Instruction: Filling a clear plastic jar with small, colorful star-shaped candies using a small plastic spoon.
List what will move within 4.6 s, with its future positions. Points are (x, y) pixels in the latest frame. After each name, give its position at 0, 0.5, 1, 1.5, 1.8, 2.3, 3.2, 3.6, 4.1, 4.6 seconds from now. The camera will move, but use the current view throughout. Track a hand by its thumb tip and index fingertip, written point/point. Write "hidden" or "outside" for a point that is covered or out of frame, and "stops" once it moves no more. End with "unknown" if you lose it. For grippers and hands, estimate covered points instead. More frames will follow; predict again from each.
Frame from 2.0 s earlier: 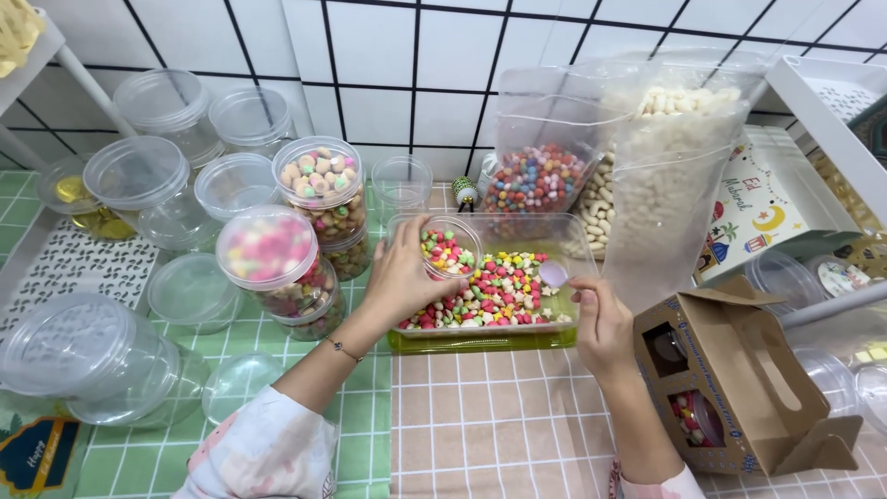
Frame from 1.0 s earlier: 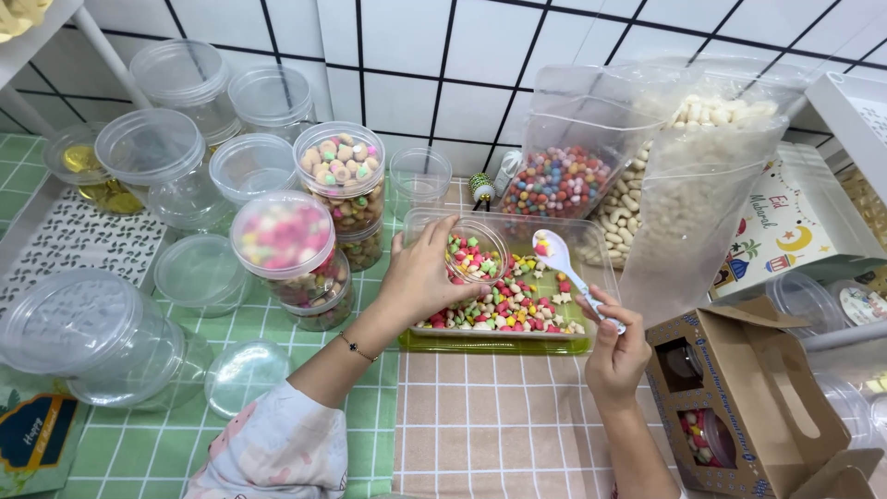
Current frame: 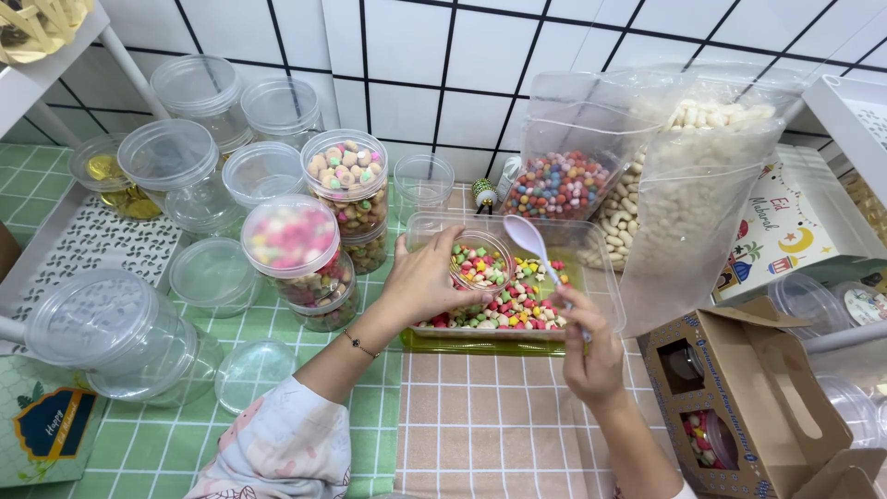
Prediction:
small clear plastic jar of star candies: (478, 266) (473, 256) (474, 258) (475, 259) (476, 260) (474, 259) (471, 252) (473, 257) (465, 249) (469, 255)
small white plastic spoon: (546, 263) (557, 295) (558, 283) (566, 276) (554, 265) (586, 278) (560, 283) (558, 260) (574, 279) (542, 283)
left hand: (492, 302)/(462, 229) (488, 294)/(458, 219) (491, 295)/(458, 219) (491, 295)/(458, 222) (491, 295)/(458, 222) (490, 295)/(457, 222) (488, 285)/(451, 213) (491, 291)/(457, 218) (483, 282)/(448, 209) (485, 287)/(453, 213)
right hand: (567, 323)/(559, 316) (580, 302)/(571, 310) (598, 299)/(588, 308) (606, 299)/(596, 304) (588, 314)/(579, 308) (608, 294)/(601, 297) (583, 302)/(579, 306) (587, 306)/(579, 296) (586, 294)/(579, 289) (567, 304)/(551, 301)

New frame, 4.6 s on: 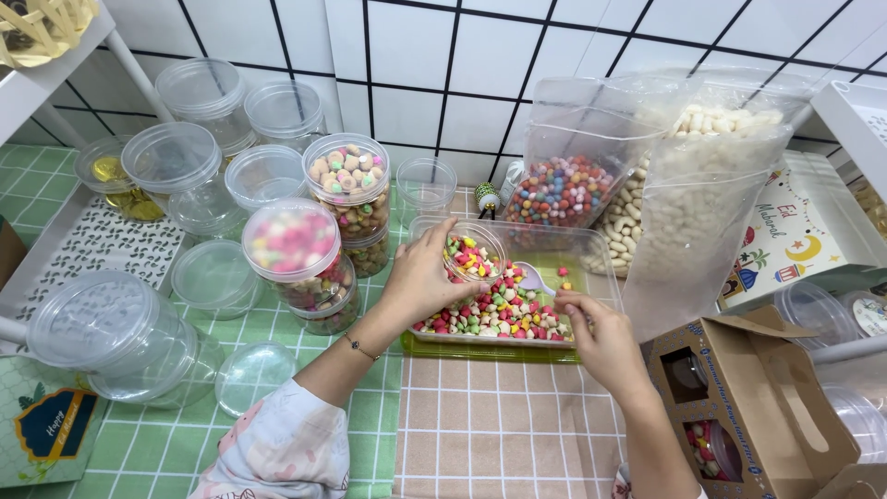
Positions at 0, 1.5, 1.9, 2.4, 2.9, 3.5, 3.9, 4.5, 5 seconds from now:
small white plastic spoon: (545, 288) (557, 301) (558, 290) (550, 276) (594, 322) (592, 304) (584, 280) (578, 298) (566, 294)
right hand: (570, 310)/(553, 307) (591, 310)/(580, 303) (603, 303)/(592, 298) (583, 318)/(587, 303) (637, 308)/(627, 297) (638, 303)/(638, 296) (631, 309)/(628, 301) (610, 310)/(595, 306) (617, 309)/(603, 308)

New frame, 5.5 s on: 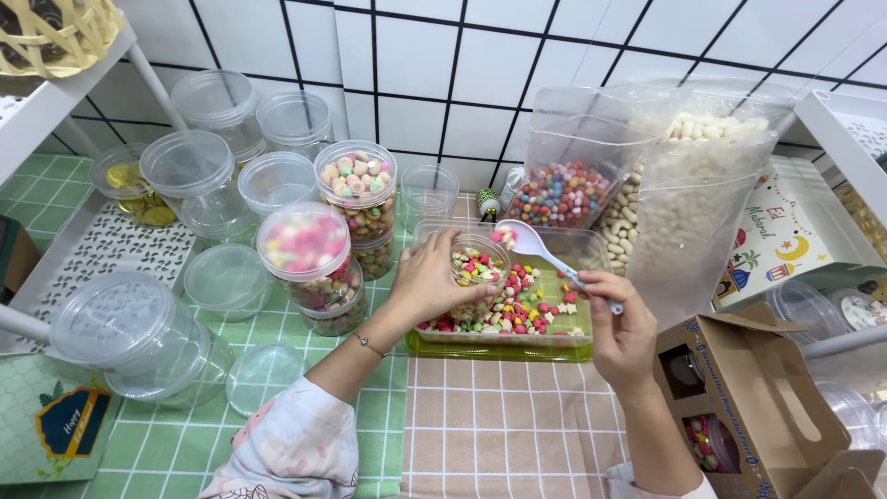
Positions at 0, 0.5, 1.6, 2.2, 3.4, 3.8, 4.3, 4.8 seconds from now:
small white plastic spoon: (550, 259) (581, 291) (571, 261) (578, 275) (570, 305) (588, 287) (532, 268) (554, 307)
right hand: (595, 293)/(586, 289) (617, 286)/(602, 291) (604, 297)/(599, 291) (621, 294)/(608, 281) (609, 300)/(597, 293) (638, 296)/(636, 284) (574, 321)/(559, 313) (585, 317)/(572, 311)

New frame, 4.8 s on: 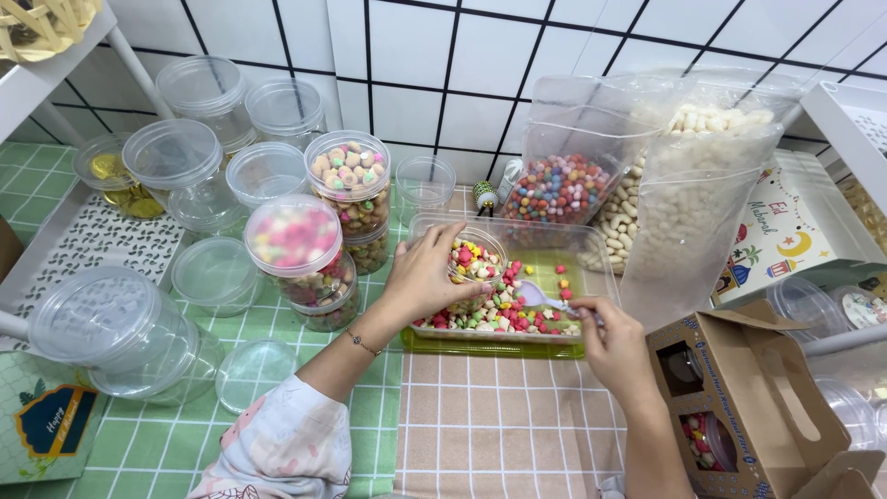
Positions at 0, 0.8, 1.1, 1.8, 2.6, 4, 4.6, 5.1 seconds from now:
small white plastic spoon: (550, 302) (570, 277) (533, 255) (517, 258) (555, 278) (537, 231) (551, 295) (558, 287)
right hand: (582, 313)/(569, 306) (619, 299)/(617, 292) (580, 308)/(577, 297) (572, 285)/(555, 269) (596, 293)/(578, 273) (585, 278)/(561, 248) (591, 312)/(571, 304) (603, 300)/(591, 298)

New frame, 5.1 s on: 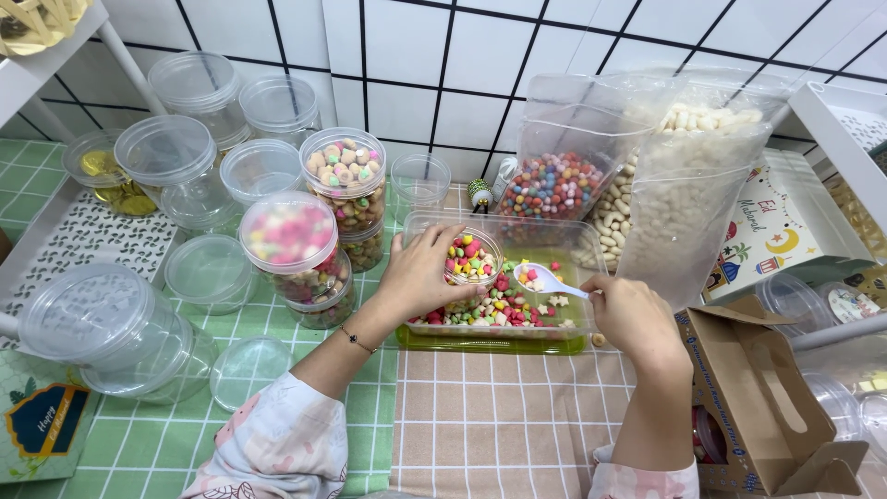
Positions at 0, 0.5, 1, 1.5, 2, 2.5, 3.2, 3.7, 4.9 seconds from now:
small white plastic spoon: (554, 284) (503, 240) (561, 235) (537, 270) (553, 275) (520, 232) (523, 301) (528, 295) (542, 262)
left hand: (483, 291)/(464, 224) (486, 295)/(449, 198) (480, 294)/(460, 267) (483, 289)/(464, 247) (487, 292)/(464, 222) (487, 293)/(463, 220) (482, 282)/(468, 255) (483, 276)/(454, 207) (487, 268)/(442, 190)
right hand: (598, 297)/(586, 295) (560, 282)/(538, 263) (601, 274)/(586, 259) (570, 302)/(553, 284) (590, 292)/(579, 286) (571, 274)/(549, 254) (569, 304)/(550, 306) (557, 311)/(541, 306) (587, 296)/(565, 280)

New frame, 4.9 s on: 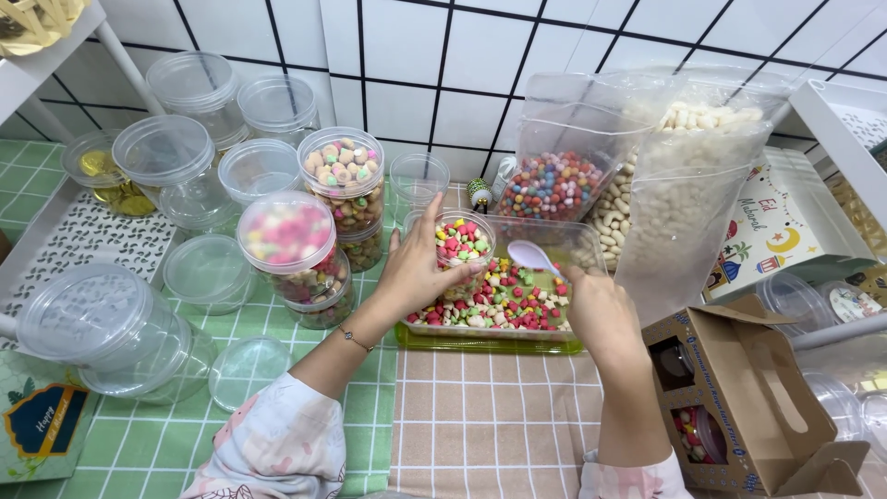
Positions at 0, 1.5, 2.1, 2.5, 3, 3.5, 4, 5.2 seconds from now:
small white plastic spoon: (541, 262) (549, 244) (548, 271) (540, 299) (528, 309) (549, 236) (550, 269) (532, 241)
left hand: (485, 268)/(440, 190) (486, 294)/(466, 203) (485, 285)/(467, 224) (483, 283)/(465, 218) (482, 285)/(465, 218) (485, 289)/(464, 216) (481, 288)/(460, 213) (482, 289)/(457, 212)
right hand: (586, 296)/(564, 280) (583, 275)/(575, 261) (596, 287)/(575, 283) (581, 305)/(568, 304) (566, 309)/(558, 313) (585, 275)/(569, 251) (598, 293)/(574, 280) (570, 277)/(554, 252)

